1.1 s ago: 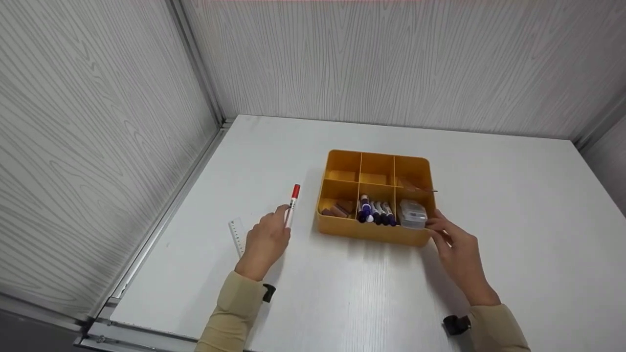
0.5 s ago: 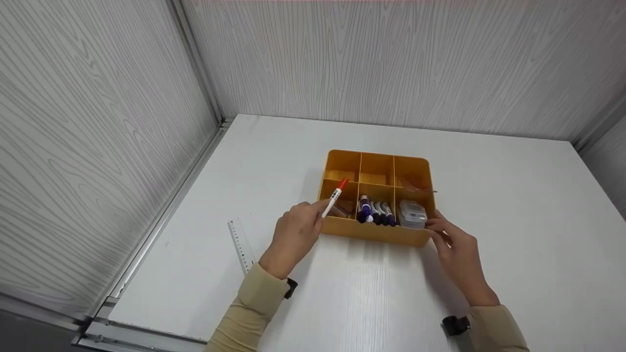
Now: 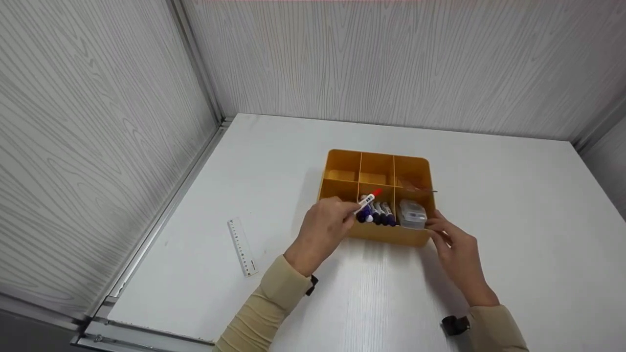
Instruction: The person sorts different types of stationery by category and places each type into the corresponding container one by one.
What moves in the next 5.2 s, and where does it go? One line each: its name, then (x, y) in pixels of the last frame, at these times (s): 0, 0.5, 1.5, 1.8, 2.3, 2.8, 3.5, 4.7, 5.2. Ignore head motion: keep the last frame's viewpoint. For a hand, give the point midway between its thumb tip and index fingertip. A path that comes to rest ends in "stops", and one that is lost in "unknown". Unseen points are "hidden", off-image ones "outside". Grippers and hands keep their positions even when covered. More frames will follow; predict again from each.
clear plastic ruler: (242, 246) (242, 246) (242, 246) (242, 246) (242, 246) (242, 246) (236, 232) (249, 238) (265, 221)
left hand: (354, 207) (365, 209) (372, 215) (373, 208) (347, 208) (288, 209) (241, 248) (242, 252) (254, 240)

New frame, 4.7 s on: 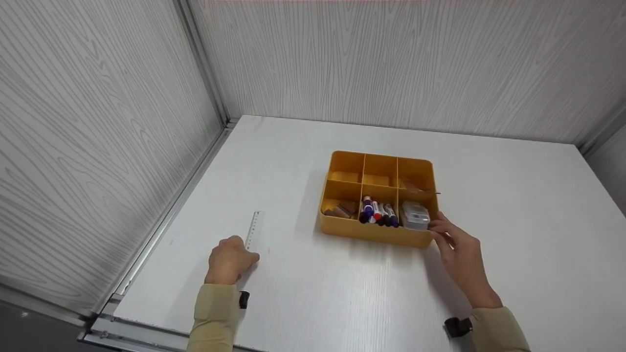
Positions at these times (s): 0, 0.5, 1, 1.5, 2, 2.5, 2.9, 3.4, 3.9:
clear plastic ruler: (253, 238) (269, 221) (303, 196) (345, 187) (382, 184) (399, 186) (414, 189) (422, 190) (421, 190)
left hand: (246, 251) (258, 240) (286, 215) (327, 200) (359, 190) (381, 182) (397, 179) (407, 190) (400, 193)

